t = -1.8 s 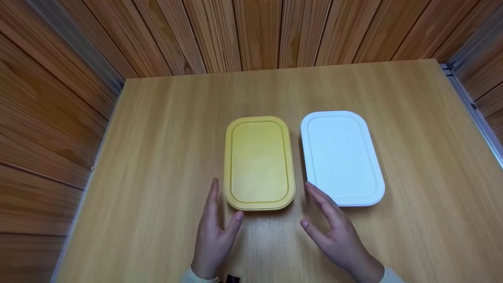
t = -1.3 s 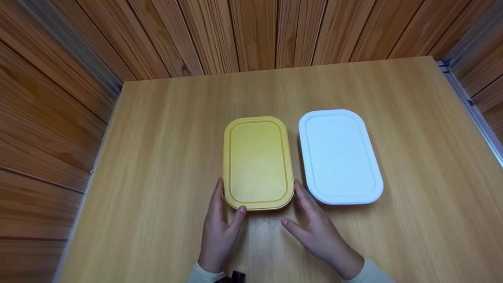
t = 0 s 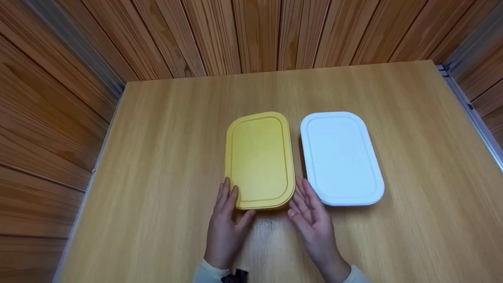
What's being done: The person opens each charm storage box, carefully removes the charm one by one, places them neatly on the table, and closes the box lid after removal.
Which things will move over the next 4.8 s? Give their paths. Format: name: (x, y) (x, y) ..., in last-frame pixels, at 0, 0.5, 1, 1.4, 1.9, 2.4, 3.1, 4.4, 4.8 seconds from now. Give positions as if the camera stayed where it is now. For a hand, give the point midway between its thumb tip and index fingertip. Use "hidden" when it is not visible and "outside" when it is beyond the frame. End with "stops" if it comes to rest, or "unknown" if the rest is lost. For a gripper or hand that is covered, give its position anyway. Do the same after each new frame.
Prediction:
yellow box lid: (259, 160) (259, 161) (258, 160) (252, 158) (236, 154) (212, 160) (205, 168) (200, 172) (198, 165)
left hand: (249, 199) (248, 198) (246, 199) (243, 200) (235, 200) (232, 205) (211, 206) (167, 195) (167, 189)
right hand: (300, 194) (289, 196) (274, 197) (266, 197) (249, 200) (233, 215) (215, 222) (310, 210) (327, 199)

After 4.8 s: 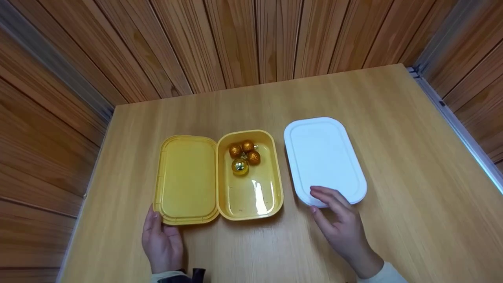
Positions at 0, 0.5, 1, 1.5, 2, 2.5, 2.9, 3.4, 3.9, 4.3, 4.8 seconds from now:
left hand: (158, 206) (163, 209) (160, 213) (154, 222) (154, 225) (173, 215) (207, 209) (242, 210) (282, 210) (302, 206) (303, 189)

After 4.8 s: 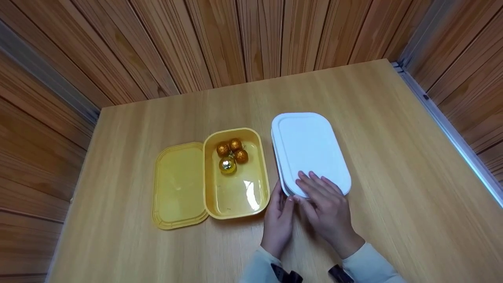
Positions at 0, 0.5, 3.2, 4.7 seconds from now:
white box lid: (311, 154) (315, 152) (379, 152) (367, 150)
right hand: (299, 188) (309, 183) (418, 172) (412, 182)

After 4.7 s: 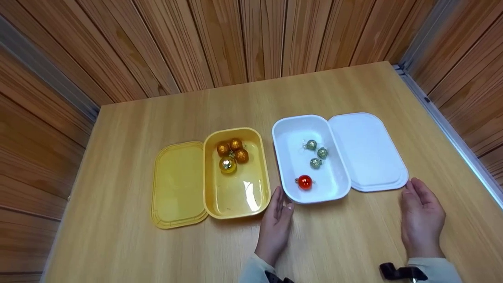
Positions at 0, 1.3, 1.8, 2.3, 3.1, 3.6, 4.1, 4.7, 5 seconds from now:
left hand: (288, 194) (202, 183) (206, 184) stops
right hand: (414, 184) (412, 182) (410, 183) (410, 183) (343, 160) (266, 162) (243, 155) (240, 157) (240, 157)

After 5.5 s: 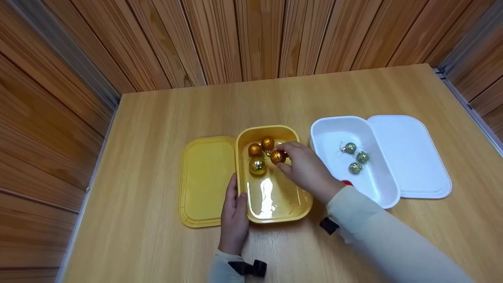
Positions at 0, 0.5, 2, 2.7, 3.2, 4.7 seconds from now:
orange glitter ball charm: (277, 157) (284, 171) (261, 244) (259, 234) (257, 233) (254, 234)
right hand: (280, 157) (287, 172) (267, 244) (262, 236) (262, 236) (263, 164)

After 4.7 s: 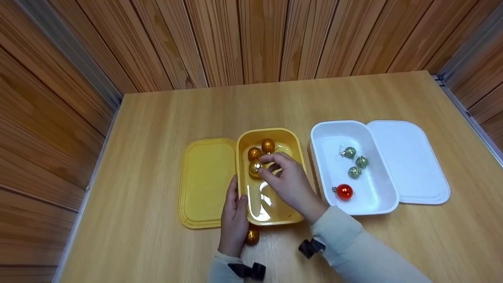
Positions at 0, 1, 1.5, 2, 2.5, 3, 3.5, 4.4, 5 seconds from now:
orange glitter ball charm: (268, 146) (268, 159) (269, 163) (276, 170) (285, 229) (277, 240) (271, 234) stops
right hand: (263, 166) (269, 158) (269, 162) (278, 172) (288, 228) (281, 241) (275, 237) (292, 235) (288, 184)

